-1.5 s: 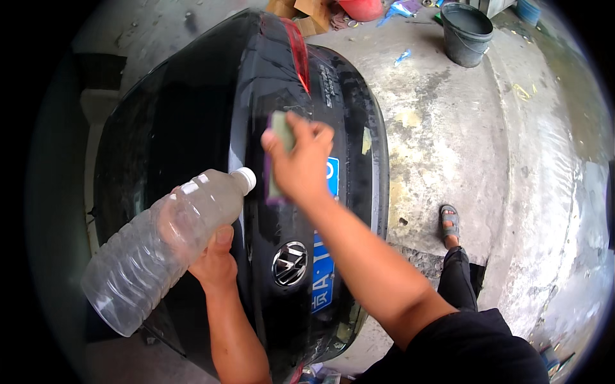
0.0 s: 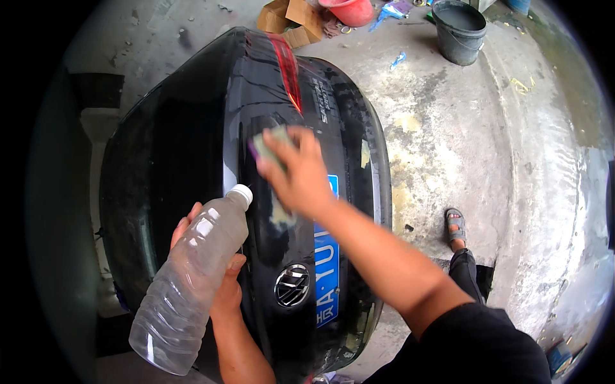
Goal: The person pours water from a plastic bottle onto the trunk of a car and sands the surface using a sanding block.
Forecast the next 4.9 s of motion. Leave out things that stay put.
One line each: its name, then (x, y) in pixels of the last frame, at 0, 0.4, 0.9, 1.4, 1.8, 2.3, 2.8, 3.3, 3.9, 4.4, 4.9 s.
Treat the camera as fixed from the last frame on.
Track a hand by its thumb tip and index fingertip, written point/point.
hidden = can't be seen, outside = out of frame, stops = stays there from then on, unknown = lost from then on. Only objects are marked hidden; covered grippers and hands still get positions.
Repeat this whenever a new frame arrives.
clear plastic water bottle: (190, 278) (189, 278) (189, 274) (189, 274) (186, 274) (183, 275) (182, 281) (182, 278) stops
sanding block with purple sandpaper: (271, 147) (274, 158) (284, 125) (283, 139) (298, 140) (307, 188) (309, 242) (290, 209) (302, 247) (283, 229) (292, 223)
left hand: (246, 259)/(179, 217) (245, 262)/(179, 218) (243, 259)/(178, 216) (243, 257)/(179, 214) (247, 263)/(180, 219) (244, 264)/(180, 222) (243, 265)/(179, 224) (241, 266)/(177, 222) (235, 267)/(175, 227) stops
right hand: (265, 168)/(269, 138) (267, 176)/(269, 145) (278, 158)/(278, 131) (283, 177)/(277, 148) (295, 171)/(293, 144) (304, 214)/(300, 190) (305, 249)/(296, 228) (294, 239)/(280, 218) (300, 265)/(285, 249) (294, 257)/(274, 244) (293, 242)/(279, 223)

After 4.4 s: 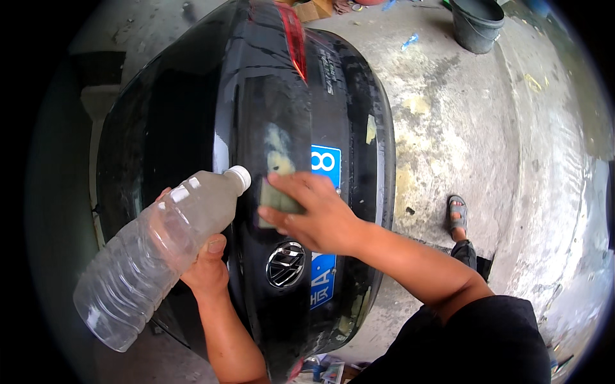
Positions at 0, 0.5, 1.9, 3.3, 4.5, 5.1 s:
clear plastic water bottle: (159, 252) (159, 254) (271, 277) (339, 280) (332, 313) (336, 305)
sanding block with purple sandpaper: (279, 203) (289, 196) (382, 260) (389, 260) (371, 302) (379, 298)
left hand: (219, 242)/(162, 195) (218, 243)/(159, 196) (255, 247)/(244, 218) (297, 170)/(268, 129) (260, 241)/(252, 199) (257, 226)/(250, 182)
right hand: (290, 233)/(268, 218) (290, 218)/(274, 195) (393, 225)/(337, 226) (382, 214)/(333, 233) (368, 267)/(322, 279) (378, 257)/(322, 270)

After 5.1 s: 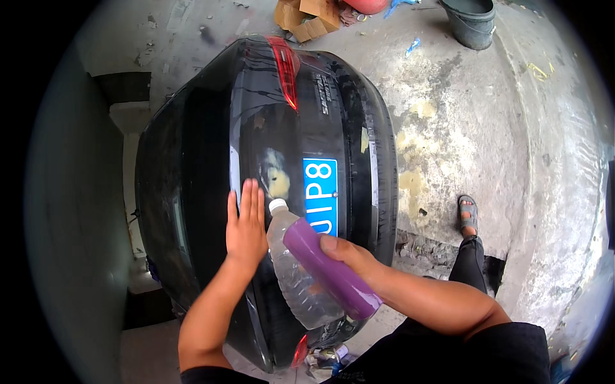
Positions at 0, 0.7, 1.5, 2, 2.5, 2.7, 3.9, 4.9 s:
clear plastic water bottle: (299, 269) (324, 258) (329, 236) (320, 213) (290, 161) (291, 122) (315, 51) (322, 67)
sanding block with purple sandpaper: (332, 269) (355, 259) (359, 241) (352, 214) (322, 155) (324, 116) (335, 51) (337, 66)
left hand: (265, 221)/(259, 190) (301, 169)/(291, 139) (305, 152)/(298, 124) (288, 139)/(267, 109) (271, 146)/(289, 135) (293, 105)/(284, 82) (295, 76)/(283, 58) (294, 124)/(296, 104)
right hand: (319, 234)/(298, 248) (345, 223)/(322, 241) (352, 205)/(325, 221) (347, 171)/(320, 199) (308, 108)/(293, 149) (310, 75)/(297, 119) (318, 30)/(305, 63) (322, 42)/(313, 76)

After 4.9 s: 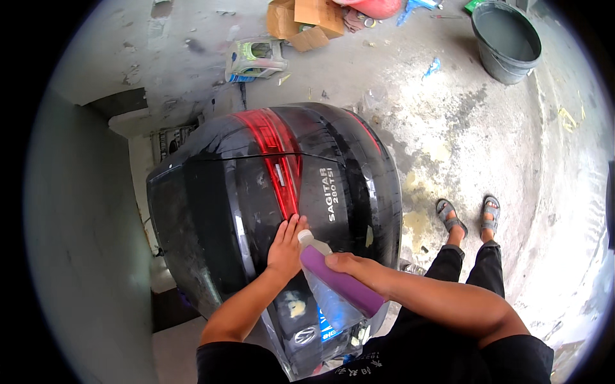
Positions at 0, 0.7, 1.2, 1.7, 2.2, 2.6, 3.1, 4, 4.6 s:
clear plastic water bottle: (327, 288) (280, 296) (263, 267) (256, 287) (232, 250) (227, 282) (215, 240) (198, 217) (187, 206)
sanding block with purple sandpaper: (341, 281) (305, 289) (293, 257) (278, 275) (246, 231) (237, 267) (214, 215) (194, 189) (190, 182)
left hand: (303, 243)/(303, 218) (266, 238)/(247, 217) (251, 158)/(231, 144) (259, 252)/(241, 233) (233, 147)/(219, 147) (231, 259)/(221, 264) (216, 163)/(205, 170) (206, 202)/(200, 216) (211, 215)/(201, 221)
right hand: (325, 252)/(319, 268) (278, 255)/(277, 270) (267, 220)/(265, 239) (244, 244)/(260, 261) (216, 193)/(232, 218) (210, 242)/(232, 260) (189, 187)/(210, 210) (178, 173)/(199, 205) (178, 169)/(193, 195)

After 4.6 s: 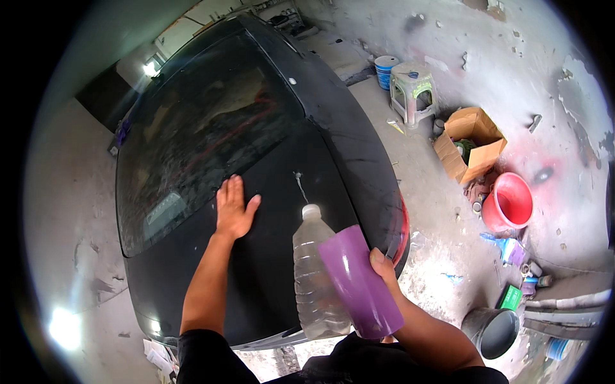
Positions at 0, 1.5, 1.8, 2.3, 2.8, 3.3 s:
clear plastic water bottle: (317, 274) (288, 359) (260, 341) (198, 372) (274, 379) outside
sanding block with purple sandpaper: (360, 281) (326, 356) (294, 350) (211, 373) outside outside
left hand: (261, 195)/(240, 174) (213, 291)/(194, 284) (247, 249)/(228, 225) (151, 320)/(145, 324) (242, 326)/(221, 307) (171, 339)/(161, 333)
right hand: (368, 247)/(326, 257) (324, 326)/(292, 339) (296, 321)/(262, 322) (198, 354)/(200, 358) (300, 375)/(273, 362) (254, 382)/outside

